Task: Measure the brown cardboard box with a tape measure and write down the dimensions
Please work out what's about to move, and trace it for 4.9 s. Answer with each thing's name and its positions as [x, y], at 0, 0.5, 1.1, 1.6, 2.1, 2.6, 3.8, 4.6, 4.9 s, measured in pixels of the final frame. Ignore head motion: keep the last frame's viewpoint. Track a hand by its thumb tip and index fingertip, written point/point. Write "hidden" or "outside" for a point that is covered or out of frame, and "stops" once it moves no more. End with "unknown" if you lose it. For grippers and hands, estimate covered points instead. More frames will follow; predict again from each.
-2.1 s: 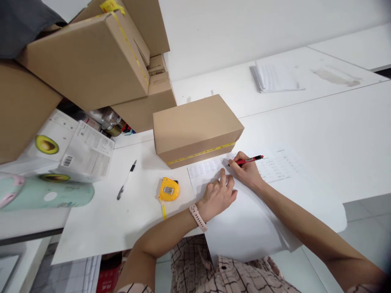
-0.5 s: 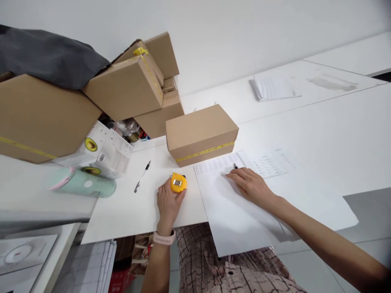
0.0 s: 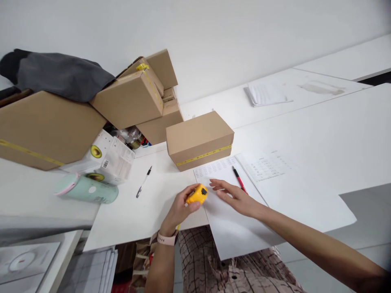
yellow tape measure: [197, 195] [177, 174] [148, 143] [154, 141] [153, 141] [152, 141] [152, 142] [216, 176] [223, 176]
left hand: [200, 199]/[198, 183] [176, 181]/[176, 166] [138, 141]/[147, 144] [144, 138]/[151, 139] [144, 137]/[150, 138] [144, 138]/[150, 138] [143, 137]/[148, 139] [211, 172]/[215, 166] [218, 169]/[221, 166]
right hand: [218, 191]/[208, 184] [229, 152]/[230, 151] [220, 118]/[222, 118] [215, 121]/[217, 123] [215, 121]/[217, 123] [216, 121]/[217, 123] [214, 121]/[219, 123] [185, 117]/[188, 118] [188, 119]/[191, 122]

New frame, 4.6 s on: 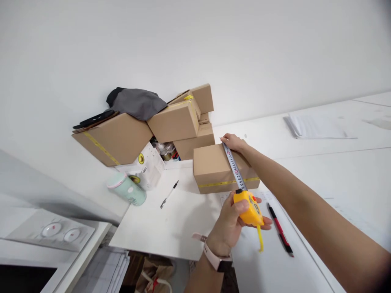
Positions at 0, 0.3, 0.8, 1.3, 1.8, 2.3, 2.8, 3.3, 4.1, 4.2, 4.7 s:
yellow tape measure: [247, 208] [257, 211] [250, 216] [218, 213] [194, 191] [197, 173] [250, 212] [251, 216] [245, 240] [242, 242] [256, 259]
small brown cardboard box with yellow tape: [224, 167] [224, 167] [224, 167] [224, 167] [230, 167] [233, 155] [229, 151] [227, 151] [227, 160] [229, 164] [231, 165]
left hand: [248, 204]/[251, 197] [257, 202]/[258, 199] [250, 206]/[252, 203] [222, 214]/[217, 196] [198, 191]/[194, 179] [202, 174]/[197, 164] [263, 219]/[251, 199] [264, 223]/[249, 203] [261, 261]/[242, 222] [258, 262]/[239, 223] outside/[254, 241]
right hand: [219, 140]/[222, 142] [221, 142]/[223, 145] [221, 141]/[222, 145] [237, 128]/[235, 131] [255, 160]/[253, 148] [245, 130]/[248, 136] [243, 129]/[235, 125] [239, 133]/[227, 131] [234, 145]/[235, 141] [237, 159]/[239, 151] [308, 143]/[275, 136]

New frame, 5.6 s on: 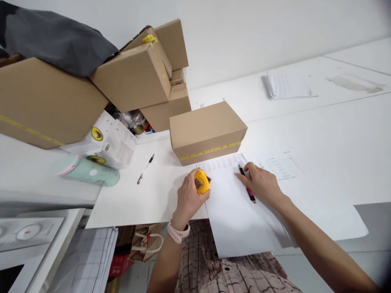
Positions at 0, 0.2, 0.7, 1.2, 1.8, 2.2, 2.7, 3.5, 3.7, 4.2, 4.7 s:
red and black pen: [247, 185] [249, 186] [271, 159] [259, 155] [258, 154] stops
left hand: [206, 191]/[199, 171] [203, 184]/[203, 167] [239, 192]/[238, 176] [248, 188]/[241, 172] stops
right hand: [239, 172]/[245, 173] [241, 174]/[237, 173] [248, 155]/[251, 162] [238, 155]/[244, 157] [238, 154]/[246, 161] stops

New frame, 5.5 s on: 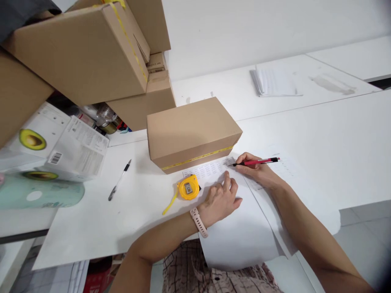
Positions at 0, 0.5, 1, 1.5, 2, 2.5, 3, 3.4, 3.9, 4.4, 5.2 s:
yellow tape measure: [189, 188] [189, 188] [189, 188] [189, 188] [191, 185] [206, 204] [106, 149] [118, 143] [118, 136] [120, 133] [114, 142]
red and black pen: [255, 162] [253, 160] [262, 160] [241, 170] [229, 172] stops
left hand: [240, 198]/[232, 180] [240, 199]/[232, 179] [240, 199]/[233, 180] [232, 204]/[232, 193] [198, 193]/[191, 176] [219, 218]/[206, 188] [94, 136]/[104, 139] [107, 132]/[114, 135] [110, 126]/[114, 126] [115, 121]/[118, 119] [110, 140]/[115, 134]
right hand: [237, 165]/[240, 165] [233, 161]/[238, 164] [247, 151]/[244, 150] [240, 160]/[229, 156] [248, 161]/[236, 150] [217, 189]/[211, 193] [244, 86]/[256, 96] [215, 109]/[221, 112] [210, 114]/[213, 119] [208, 114]/[213, 121] [211, 98]/[217, 108]

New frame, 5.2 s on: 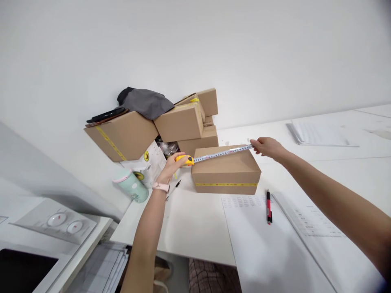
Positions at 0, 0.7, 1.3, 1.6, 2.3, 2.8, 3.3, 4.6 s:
yellow tape measure: [185, 160] [235, 199] [233, 202] [194, 195] [205, 171] [251, 197] [255, 209] [263, 267]
small brown cardboard box with yellow tape: [225, 169] [225, 169] [225, 169] [225, 169] [233, 158] [231, 153] [231, 155] [228, 164]
left hand: [190, 157]/[188, 156] [230, 181]/[241, 190] [229, 188]/[237, 192] [197, 191]/[192, 184] [205, 163]/[205, 162] [254, 192]/[249, 187] [258, 202]/[254, 197] outside/[265, 251]
right hand: [249, 141]/[254, 148] [222, 142]/[227, 147] [227, 135]/[229, 141] [268, 144]/[261, 151] [253, 135]/[256, 141] [248, 131]/[243, 133] [245, 136]/[233, 134] unknown

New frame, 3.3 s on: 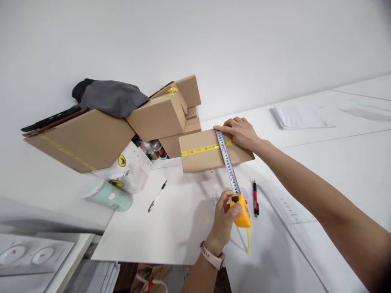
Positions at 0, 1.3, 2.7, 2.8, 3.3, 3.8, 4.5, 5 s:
yellow tape measure: [240, 210] [251, 272] [191, 212] stops
red and black pen: [255, 199] [255, 199] [312, 198] [294, 191] [285, 187] stops
small brown cardboard box with yellow tape: [216, 150] [212, 161] stops
left hand: [242, 205]/[239, 197] outside/[253, 253] [254, 232]/[249, 214] [275, 241]/[264, 216] [282, 231]/[267, 205] [279, 227]/[268, 203] stops

